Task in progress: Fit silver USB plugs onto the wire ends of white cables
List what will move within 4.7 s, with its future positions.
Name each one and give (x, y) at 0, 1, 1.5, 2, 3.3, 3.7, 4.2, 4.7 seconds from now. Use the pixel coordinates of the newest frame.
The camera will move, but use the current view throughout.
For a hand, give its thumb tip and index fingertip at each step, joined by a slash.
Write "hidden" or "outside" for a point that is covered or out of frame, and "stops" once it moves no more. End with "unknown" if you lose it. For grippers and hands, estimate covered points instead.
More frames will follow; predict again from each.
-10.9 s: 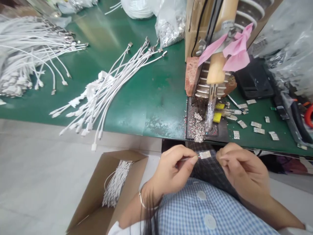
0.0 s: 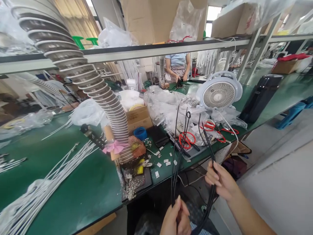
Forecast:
bundle of black cables: (203, 219) (199, 207) (198, 206) (195, 211) (190, 204) (196, 192) (187, 178) outside
right hand: (213, 163)/(207, 168) (209, 167)/(202, 175) (208, 168)/(202, 176) (207, 168)/(205, 181) (201, 158)/(198, 168) (202, 142)/(203, 153) (192, 126)/(193, 139) outside

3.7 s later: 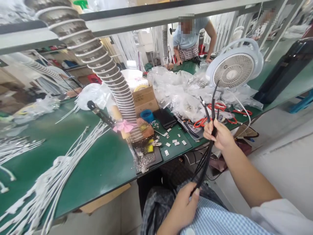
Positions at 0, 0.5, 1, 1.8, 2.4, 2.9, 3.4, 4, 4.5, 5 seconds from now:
bundle of black cables: (203, 166) (196, 154) outside outside outside outside outside outside outside outside
left hand: (199, 187)/(202, 195) (188, 179)/(190, 190) outside/(173, 226) outside outside outside outside outside outside outside
right hand: (214, 119)/(212, 131) (206, 100)/(204, 117) (211, 229)/outside outside outside outside outside outside outside outside

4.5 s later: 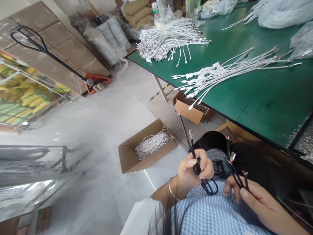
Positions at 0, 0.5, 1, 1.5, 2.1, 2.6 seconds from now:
bundle of black cables: (210, 181) (210, 182) (211, 177) (221, 179) (280, 202) (303, 212)
left hand: (194, 162)/(200, 169) (197, 164)/(201, 170) (209, 169)/(203, 167) (214, 170)/(204, 167) (230, 182)/(223, 180) (239, 178)/(236, 178)
right hand: (237, 188)/(228, 193) (236, 188)/(227, 193) (237, 188)/(228, 194) (258, 192)/(247, 198) (308, 217)/(298, 199) outside

